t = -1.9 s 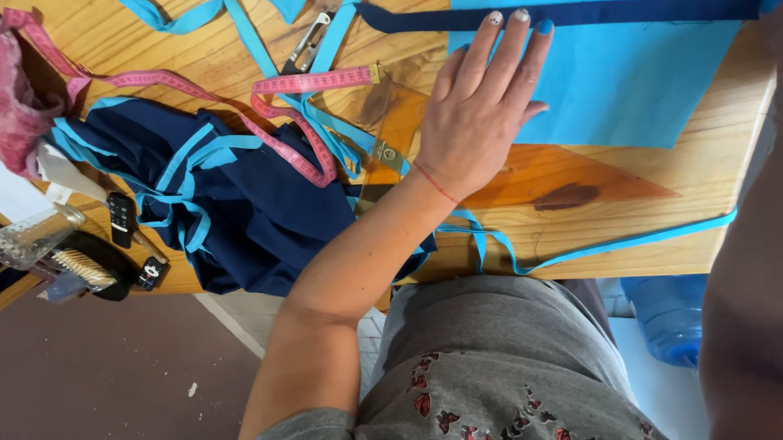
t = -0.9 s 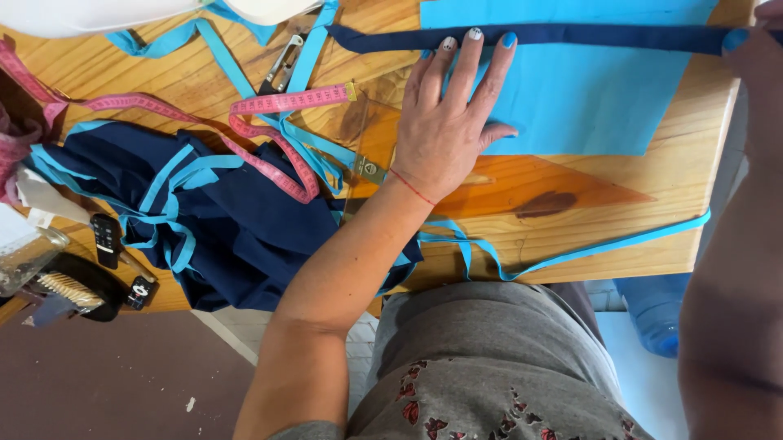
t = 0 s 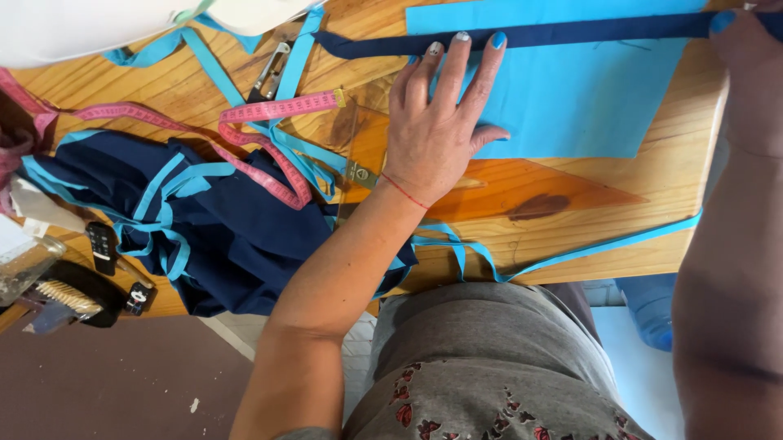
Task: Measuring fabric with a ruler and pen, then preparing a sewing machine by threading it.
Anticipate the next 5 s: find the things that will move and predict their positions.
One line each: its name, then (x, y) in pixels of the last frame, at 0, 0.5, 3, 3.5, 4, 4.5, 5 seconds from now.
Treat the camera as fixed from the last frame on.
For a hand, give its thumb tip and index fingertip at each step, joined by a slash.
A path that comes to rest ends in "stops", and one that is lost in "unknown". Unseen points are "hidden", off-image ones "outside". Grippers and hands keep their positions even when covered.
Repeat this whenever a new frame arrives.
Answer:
navy blue fabric strip: (544, 34) (555, 31) hidden hidden hidden (546, 91) (516, 181)
left hand: (505, 136)/(497, 49) (506, 133)/(496, 44) (458, 85)/(464, 56) (456, 82)/(433, 52) (457, 80)/(424, 44) (461, 83)/(425, 46) (509, 308)/(492, 295)

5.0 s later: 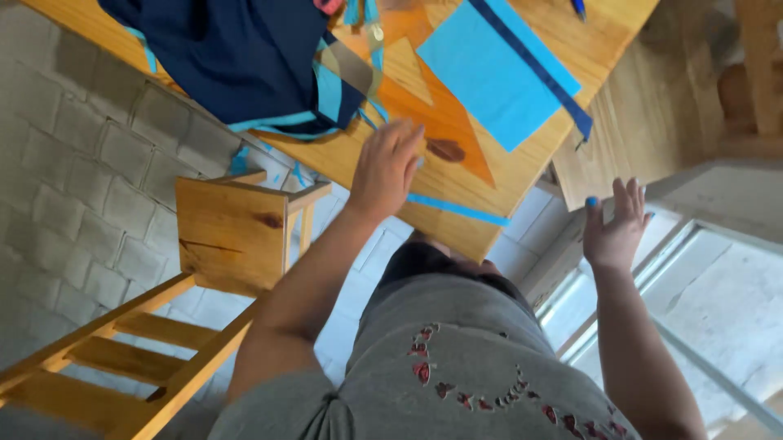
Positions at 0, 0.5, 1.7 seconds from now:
left hand: (416, 156)/(421, 130) (451, 199)/(454, 182) (423, 220)/(409, 228)
right hand: (593, 199)/(615, 180) (608, 55)/(610, 15) outside

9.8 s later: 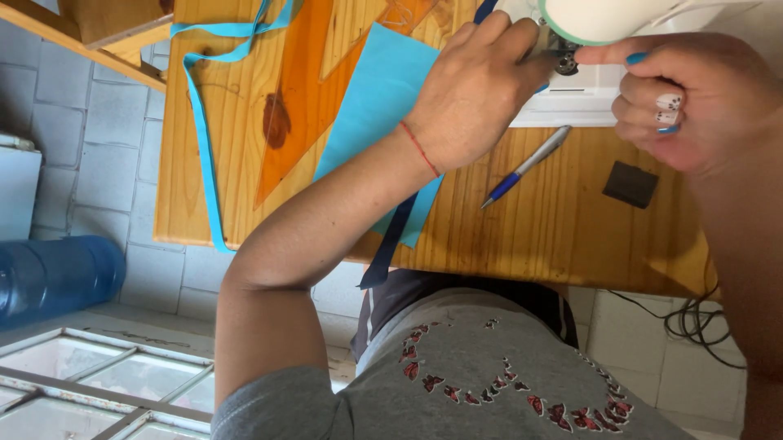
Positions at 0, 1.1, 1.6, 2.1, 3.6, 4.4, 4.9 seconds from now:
small metal bobbin: (566, 62) (601, 124) outside hidden outside stops
turquoise thread spool: hidden hidden hidden hidden outside (549, 255) (513, 210)
left hand: (541, 74)/(539, 73) (593, 128)/(598, 107) (510, 112)/(533, 117) (476, 38)/(476, 23) outside (517, 268)/(520, 253) (479, 235)/(490, 209)
right hand: (635, 69)/(582, 56) (593, 130)/(601, 107) outside outside outside (704, 271)/(674, 171) (523, 194)/(518, 193)

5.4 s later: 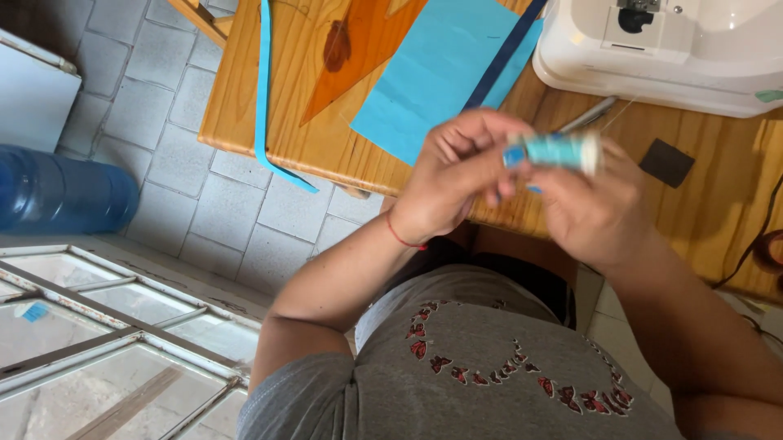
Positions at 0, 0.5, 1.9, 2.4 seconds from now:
turquoise thread spool: (554, 152) (537, 252) (538, 161) (564, 250)
left hand: (514, 153)/(528, 135) (514, 235)/(526, 228) (519, 169)/(524, 151) (548, 232)/(562, 228)
right hand: (536, 170)/(521, 173) (546, 189)/(547, 200) (551, 223)/(559, 251) (597, 201)/(597, 231)

